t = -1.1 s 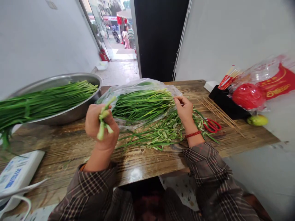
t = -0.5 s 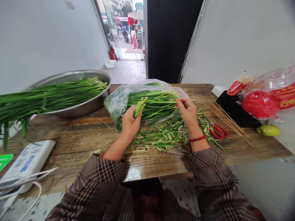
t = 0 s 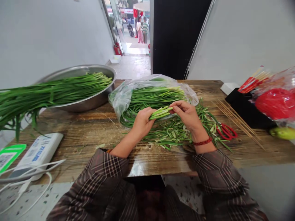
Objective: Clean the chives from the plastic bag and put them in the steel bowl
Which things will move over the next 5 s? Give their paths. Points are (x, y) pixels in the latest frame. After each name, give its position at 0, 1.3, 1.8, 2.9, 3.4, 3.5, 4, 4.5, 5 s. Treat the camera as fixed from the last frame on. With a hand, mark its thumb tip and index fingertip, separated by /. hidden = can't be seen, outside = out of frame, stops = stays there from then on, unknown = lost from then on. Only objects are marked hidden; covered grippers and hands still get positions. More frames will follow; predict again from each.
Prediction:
pile of chive trimmings: (175, 131) (175, 131) (175, 131) (175, 131) (175, 131) (175, 131) (182, 125) (184, 128) (184, 128)
left hand: (157, 115)/(158, 116) (155, 119)/(157, 120) (154, 120)/(157, 120) (153, 115)/(155, 115) (150, 115)/(154, 113) (150, 115)/(154, 113) (150, 115)/(154, 113) (151, 115)/(154, 114) (154, 115)/(155, 115)
right hand: (173, 107)/(171, 107) (166, 113)/(166, 113) (168, 114)/(168, 112) (172, 111)/(171, 117) (162, 118)/(159, 131) (160, 121)/(158, 127) (153, 135)/(148, 126) (159, 139)/(160, 141) (165, 112)/(165, 112)

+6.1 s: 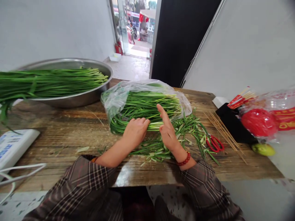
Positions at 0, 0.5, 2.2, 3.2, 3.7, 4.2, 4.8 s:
small bunch of chives: (141, 127) (141, 123) (195, 93) (191, 86) (198, 93) (164, 121) (186, 158)
clear plastic bag of chives: (145, 104) (145, 104) (147, 105) (154, 108) stops
left hand: (145, 127)/(147, 127) (142, 126)/(145, 109) (107, 102)/(110, 99) (164, 121)/(163, 115) (139, 104)/(135, 101) (114, 106)/(112, 103) (115, 114)/(109, 112)
right hand: (161, 127)/(159, 107) (149, 127)/(158, 109) (211, 112)/(209, 115) (207, 110)/(205, 113) (206, 110)/(205, 114) (211, 109)/(206, 115) (219, 108)/(211, 121)

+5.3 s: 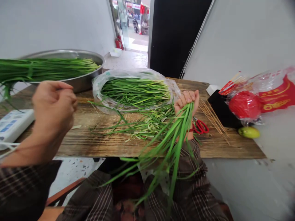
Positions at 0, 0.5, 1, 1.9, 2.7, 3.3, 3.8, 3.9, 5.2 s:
small bunch of chives: (170, 141) (155, 130) (152, 128) (146, 129) (148, 112) (153, 96) (156, 97) (155, 96) (113, 113)
right hand: (197, 88)/(189, 102) (184, 85)/(178, 100) (176, 87)/(168, 101) (168, 89)/(163, 101) (182, 93)/(181, 100) (184, 98)/(184, 102) stops

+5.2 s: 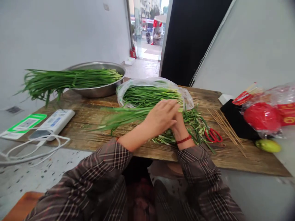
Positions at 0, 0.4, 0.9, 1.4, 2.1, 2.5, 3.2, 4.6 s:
small bunch of chives: (138, 115) (128, 120) (125, 113) (119, 114) (119, 114) (120, 114) (130, 113) (126, 113)
pile of chive trimmings: (185, 128) (185, 128) (185, 128) (185, 128) (195, 122) (192, 117) stops
left hand: (176, 122)/(182, 109) (160, 115)/(162, 102) (149, 107)/(147, 109) (144, 101)/(144, 104) (144, 101)/(144, 106) (144, 102)/(144, 106) (152, 116)/(155, 115) (151, 111)/(149, 115)

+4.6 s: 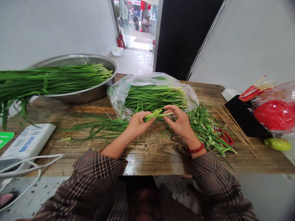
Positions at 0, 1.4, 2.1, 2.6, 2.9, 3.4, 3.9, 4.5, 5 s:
left hand: (155, 118)/(152, 123) (151, 122)/(156, 121) (149, 122)/(154, 118) (150, 120)/(152, 118) (148, 113)/(148, 113) (151, 116)/(153, 114) (149, 112)/(150, 113) (155, 117)/(153, 122) (156, 119)/(150, 124)
right hand: (165, 117)/(163, 109) (168, 111)/(168, 113) (171, 113)/(170, 113) (169, 114)/(164, 114) (159, 130)/(157, 131) (179, 101)/(176, 99) (177, 105)/(175, 107) (171, 109)/(168, 112) (160, 114)/(159, 119)

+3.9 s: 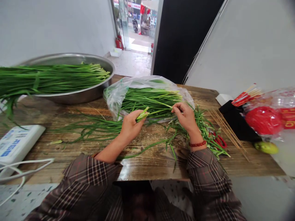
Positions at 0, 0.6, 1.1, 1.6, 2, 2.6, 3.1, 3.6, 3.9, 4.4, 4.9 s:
small bunch of chives: (115, 126) (119, 126) (123, 125) (121, 125) (121, 126) (120, 126) (121, 125) (119, 126) (118, 126) (121, 126) (118, 127)
left hand: (147, 115)/(148, 116) (152, 121)/(150, 125) (153, 122)/(148, 127) (152, 120)/(149, 126) (153, 124)/(148, 128) (152, 121)/(148, 126) (153, 121)/(148, 125) (151, 119)/(148, 124) (151, 119)/(147, 124) (150, 122)/(152, 120) (148, 117)/(147, 119)
right hand: (174, 108)/(173, 110) (168, 112)/(166, 115) (157, 117)/(157, 122) (159, 118)/(160, 120) (159, 116)/(158, 121) (155, 120)/(155, 123) (163, 111)/(162, 116) (165, 115)/(161, 113) (166, 113)/(164, 112) (155, 121)/(151, 120) (158, 130)/(161, 132)

